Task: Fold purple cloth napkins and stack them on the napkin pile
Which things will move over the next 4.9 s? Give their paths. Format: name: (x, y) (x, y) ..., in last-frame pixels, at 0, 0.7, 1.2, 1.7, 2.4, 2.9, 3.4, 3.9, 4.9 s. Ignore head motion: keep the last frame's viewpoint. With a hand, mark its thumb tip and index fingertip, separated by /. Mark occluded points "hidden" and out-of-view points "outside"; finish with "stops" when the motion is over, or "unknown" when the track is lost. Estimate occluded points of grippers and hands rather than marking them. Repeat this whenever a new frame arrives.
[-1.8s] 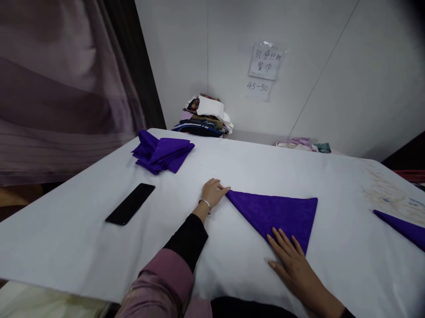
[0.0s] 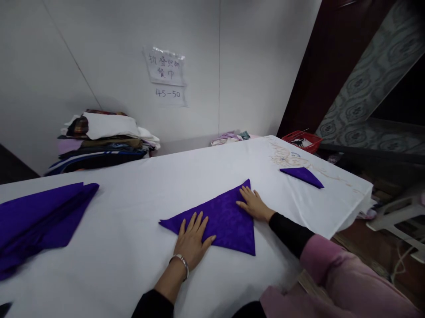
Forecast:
right hand: (236, 202)/(239, 190) (236, 200)/(239, 186) (233, 236)/(229, 213) (243, 277)/(234, 238) (252, 286)/(243, 246) (258, 286)/(246, 251) (250, 263)/(241, 255) (257, 260)/(243, 254) (255, 255)/(243, 250)

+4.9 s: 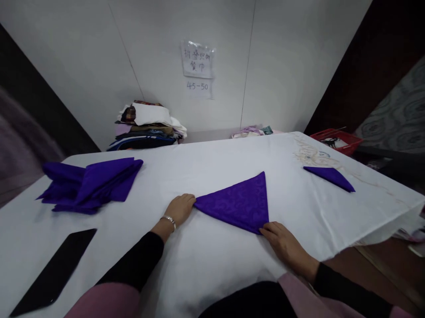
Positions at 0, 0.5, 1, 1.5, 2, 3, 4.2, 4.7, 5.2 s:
purple cloth napkin: (240, 203) (220, 224) (215, 226) (215, 221) (205, 221) (205, 221) (202, 221) (201, 220) (213, 216)
left hand: (192, 204)/(198, 203) (160, 275)/(176, 271) (152, 270)/(168, 267) (158, 251)/(173, 241) (182, 217)/(182, 216) (185, 232)/(183, 215) (180, 235)/(177, 236) (183, 223)/(177, 226) (189, 203)/(182, 195)
right hand: (268, 236)/(257, 231) (264, 228)/(254, 227) (256, 246)/(245, 230) (200, 253)/(191, 246) (190, 226)/(183, 222) (188, 219)/(188, 225) (188, 222)/(187, 227) (185, 233)/(181, 240) (236, 253)/(228, 231)

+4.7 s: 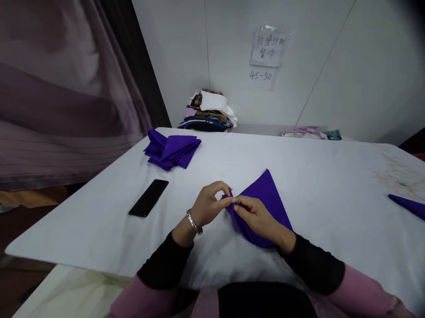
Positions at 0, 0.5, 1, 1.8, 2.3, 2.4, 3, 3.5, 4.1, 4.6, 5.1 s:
purple cloth napkin: (262, 201) (264, 204) (267, 196) (268, 203) (268, 203) (268, 202) (268, 202) (264, 198) (262, 220) (260, 218) (252, 213)
left hand: (235, 199)/(230, 199) (244, 183)/(239, 175) (265, 156)/(260, 152) (271, 170)/(267, 167) (271, 171)/(269, 168) (272, 172)/(270, 169) (268, 169)/(266, 170) (260, 161)/(255, 161) (233, 197)/(230, 200) (230, 193)/(227, 195) (295, 212)/(291, 205)
right hand: (235, 207)/(230, 211) (272, 247)/(269, 224) (289, 246)/(286, 227) (296, 242)/(293, 223) (294, 243)/(292, 224) (295, 243)/(293, 225) (298, 239)/(298, 220) (304, 234)/(295, 222) (310, 216)/(303, 212) (311, 214)/(305, 207) (309, 212)/(303, 208)

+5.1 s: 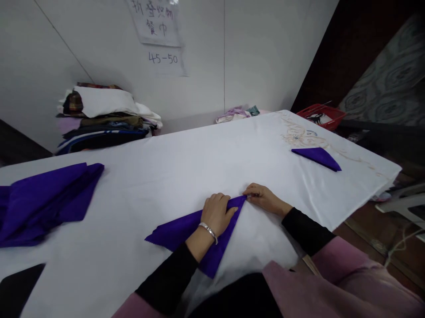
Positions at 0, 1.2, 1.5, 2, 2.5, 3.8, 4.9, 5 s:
left hand: (236, 208)/(232, 200) (242, 199)/(241, 203) (242, 197)/(241, 203) (240, 198)/(239, 203) stops
right hand: (247, 199)/(242, 197) (247, 197)/(246, 200) (247, 197)/(243, 197) (248, 198)/(248, 203) (251, 197)/(248, 198) (248, 198)/(249, 202) (246, 197)/(241, 200) (246, 196)/(242, 199)

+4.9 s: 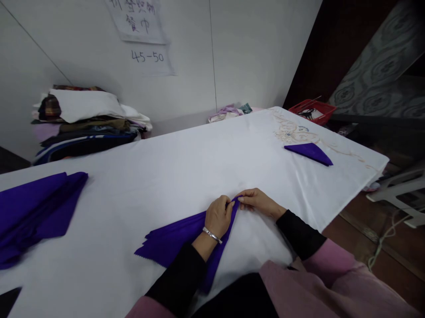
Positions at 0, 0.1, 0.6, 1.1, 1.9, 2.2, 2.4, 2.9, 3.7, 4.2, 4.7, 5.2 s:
purple cloth napkin: (187, 238) (187, 239) (188, 241) (204, 242) (209, 236) (209, 236) (208, 233) (208, 232) (186, 208) (199, 213) (199, 212) (197, 215)
left hand: (232, 202)/(231, 205) (232, 202)/(231, 206) (230, 203)/(230, 202) (230, 207)/(228, 202) (176, 239)/(172, 228) (172, 236)/(170, 237) (169, 227)/(168, 230) (170, 225)/(169, 222) (135, 216)/(136, 216) (166, 248)/(172, 249) (164, 252)/(171, 249) (162, 254)/(169, 251)
right hand: (239, 199)/(235, 202) (239, 197)/(235, 201) (239, 197)/(240, 203) (238, 201)/(239, 203) (239, 200)/(240, 199) (240, 200)/(240, 199) (240, 200)/(240, 199) (239, 199)/(239, 198) (239, 181)/(237, 179) (250, 203)/(242, 203) (207, 254)/(193, 230) (242, 225)/(235, 205)

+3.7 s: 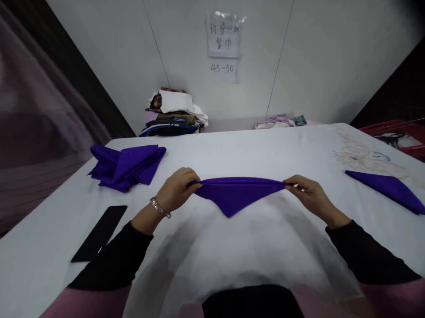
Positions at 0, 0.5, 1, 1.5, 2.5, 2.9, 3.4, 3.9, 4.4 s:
purple cloth napkin: (234, 193) (238, 203) (238, 202) (236, 204) (241, 219) (253, 232) (254, 227) stops
left hand: (201, 184)/(200, 185) (208, 219)/(211, 222) (207, 221)/(211, 222) (205, 222)/(209, 223) (228, 259)/(238, 258) (259, 230)/(254, 204) (250, 228)/(243, 230) (256, 211)/(256, 204) (259, 199)/(256, 202)
right hand: (286, 186)/(283, 184) (289, 214)/(279, 211) (240, 239)/(233, 214) (276, 232)/(272, 210) (239, 281)/(229, 236) (258, 238)/(248, 232) (262, 224)/(257, 216) (259, 212)/(257, 210) (261, 202)/(258, 207)

